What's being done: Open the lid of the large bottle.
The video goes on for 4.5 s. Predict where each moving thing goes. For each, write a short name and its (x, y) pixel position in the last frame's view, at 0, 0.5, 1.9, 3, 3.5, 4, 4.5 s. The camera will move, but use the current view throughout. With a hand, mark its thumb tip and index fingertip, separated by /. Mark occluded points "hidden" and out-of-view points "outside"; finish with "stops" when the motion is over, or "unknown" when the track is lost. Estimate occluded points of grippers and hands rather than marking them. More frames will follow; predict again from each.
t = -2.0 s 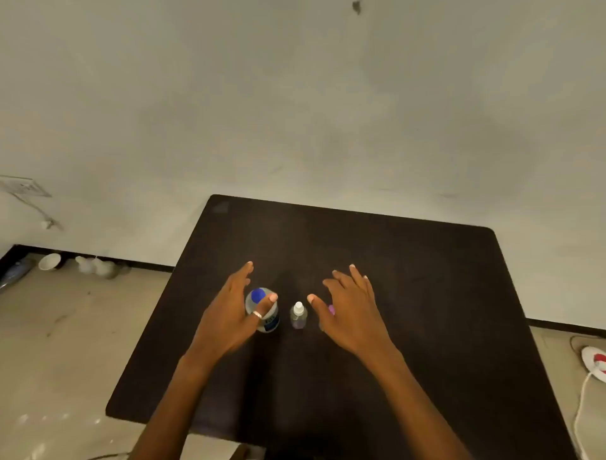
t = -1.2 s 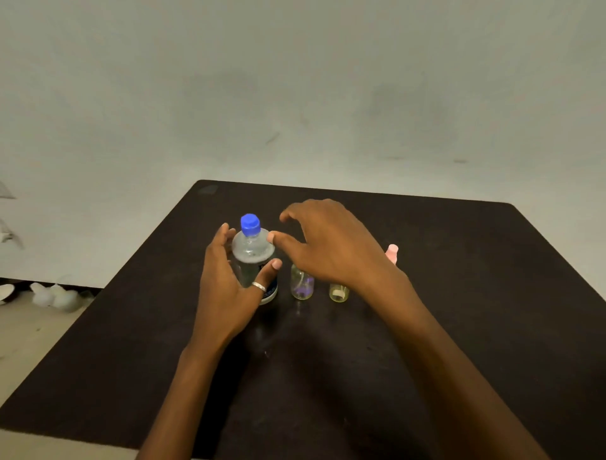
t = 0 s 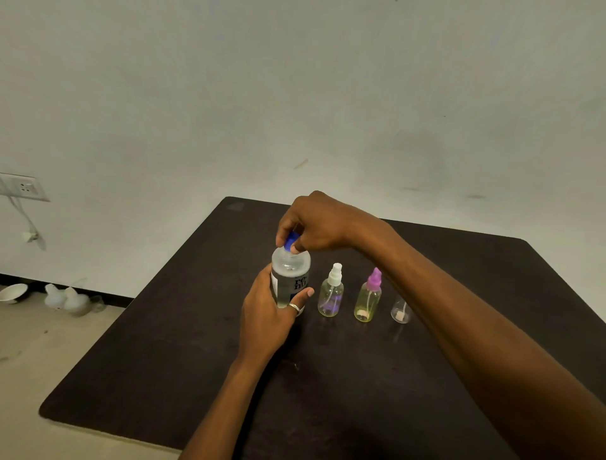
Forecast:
right hand: (293, 248)/(279, 243) (272, 233)/(304, 235) (283, 241)/(283, 235) (274, 233)/(292, 223) (278, 240)/(295, 235) (292, 242)/(282, 237) (270, 233)/(302, 234)

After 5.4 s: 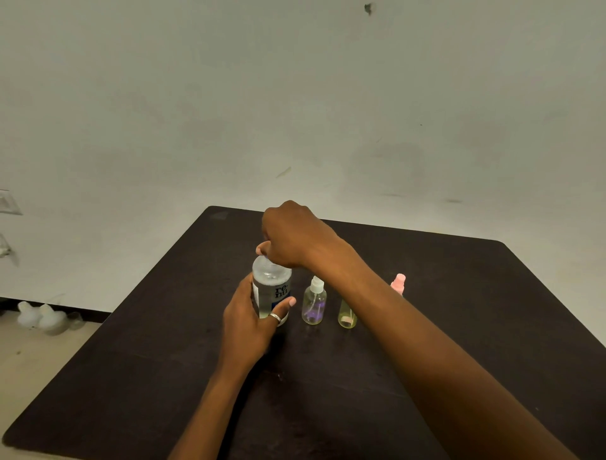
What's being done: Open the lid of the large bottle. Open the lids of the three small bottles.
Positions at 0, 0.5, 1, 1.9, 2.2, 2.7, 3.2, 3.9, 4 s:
blue bottle cap: hidden (269, 255) (272, 231) hidden hidden (293, 276) stops
left hand: (293, 300)/(267, 270) (293, 300)/(266, 270) (293, 301)/(266, 269) (292, 301)/(263, 269) (293, 302)/(264, 269) (295, 311)/(236, 279) (338, 323)/(310, 291) (331, 312)/(316, 293) (330, 312)/(316, 295)
right hand: (259, 247)/(274, 244) (254, 245)/(282, 243) (273, 236)/(263, 228) (281, 271)/(283, 269) (289, 263)/(285, 257) (309, 248)/(314, 249) (311, 287)/(312, 278) (309, 288)/(325, 286) (304, 285)/(330, 284)

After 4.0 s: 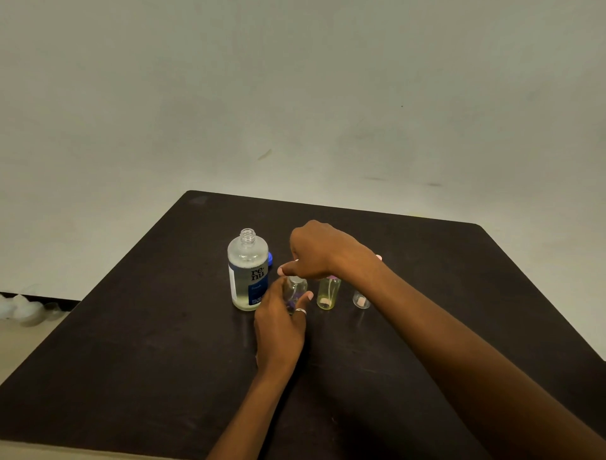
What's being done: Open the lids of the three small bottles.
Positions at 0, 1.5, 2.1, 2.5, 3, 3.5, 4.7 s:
white spray top with tube: hidden (295, 275) (293, 273) (294, 270) (296, 266) (297, 262) (307, 255)
right hand: (281, 267)/(306, 265) (297, 278)/(291, 276) (294, 283)/(292, 271) (284, 269)/(301, 266) (282, 267)/(301, 263) (300, 262)/(300, 258) (300, 249)/(301, 243)

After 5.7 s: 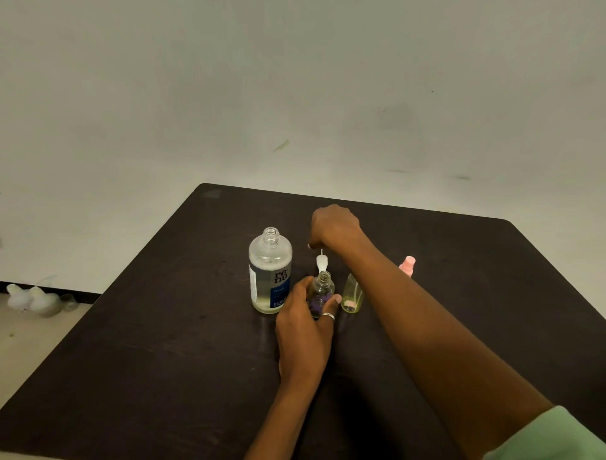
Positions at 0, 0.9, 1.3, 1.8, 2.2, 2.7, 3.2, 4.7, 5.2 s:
purple spray top with tube: hidden (372, 270) (380, 276) (391, 282) (388, 288) (392, 295) (395, 279) (419, 215) (366, 272)
small yellowish bottle: (352, 296) (360, 297) (369, 311) (371, 308) (371, 309) (372, 307) (372, 309) (371, 303) (371, 302)
left hand: (337, 296)/(314, 274) (346, 320)/(303, 286) (387, 331)/(355, 290) (383, 310)/(370, 291) (382, 311)/(369, 288) stops
right hand: (316, 240)/(322, 235) (357, 279)/(363, 275) (365, 288)/(371, 285) (360, 279)/(386, 279) (377, 285)/(372, 289) (362, 272)/(392, 273) (362, 279)/(381, 277) (399, 218)/(396, 217) (356, 261)/(357, 262)

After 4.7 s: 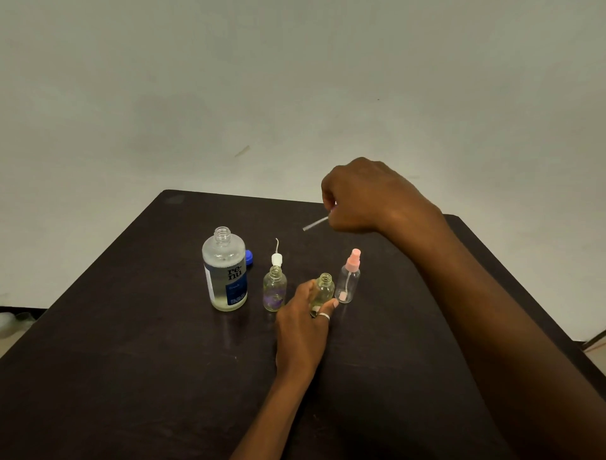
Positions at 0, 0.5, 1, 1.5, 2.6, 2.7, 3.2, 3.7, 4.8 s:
purple spray top with tube: (334, 206) (315, 265) (309, 267) (292, 268) stops
pink spray top with tube: (353, 260) (353, 260) (353, 260) (353, 260) (378, 277) (379, 277) (383, 270) (379, 276) (376, 272)
small clear bottle: (347, 285) (347, 285) (347, 285) (347, 285) (375, 303) (376, 303) (375, 300) (371, 299) (370, 300)
left hand: (334, 302)/(319, 281) (332, 300)/(319, 279) (334, 299)/(320, 278) (335, 300)/(317, 276) (391, 331)/(366, 290) (400, 322)/(364, 280) (382, 303)/(375, 291) (380, 302)/(373, 285) (381, 301)/(371, 284)
right hand: (336, 212)/(334, 212) (311, 257)/(311, 258) (307, 256)/(313, 256) (321, 242)/(337, 241) (375, 276)/(372, 278) (374, 276)/(371, 279) (359, 271)/(388, 274) (371, 285)/(361, 270) (361, 274)/(373, 270)

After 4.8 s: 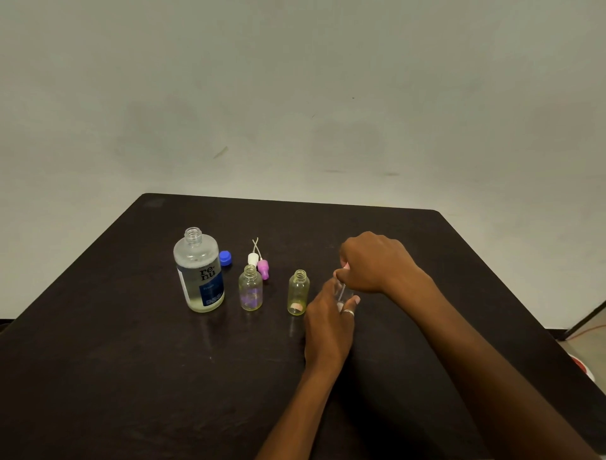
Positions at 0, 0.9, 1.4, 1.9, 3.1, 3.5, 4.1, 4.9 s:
pink spray top with tube: (345, 267) (345, 270) (357, 235) (318, 228) (315, 266) stops
left hand: (355, 296)/(347, 279) (356, 297)/(345, 281) (355, 296)/(341, 275) (354, 297)/(341, 275) (348, 302)/(341, 282) (347, 300)/(334, 270) (348, 318)/(315, 287) (228, 321)/(159, 297)
right hand: (335, 270)/(346, 266) (335, 274)/(339, 262) (353, 239)/(357, 237) (325, 233)/(327, 233) (308, 261)/(314, 258) (303, 259)/(313, 256) (296, 238)/(319, 240) (192, 268)/(215, 232)

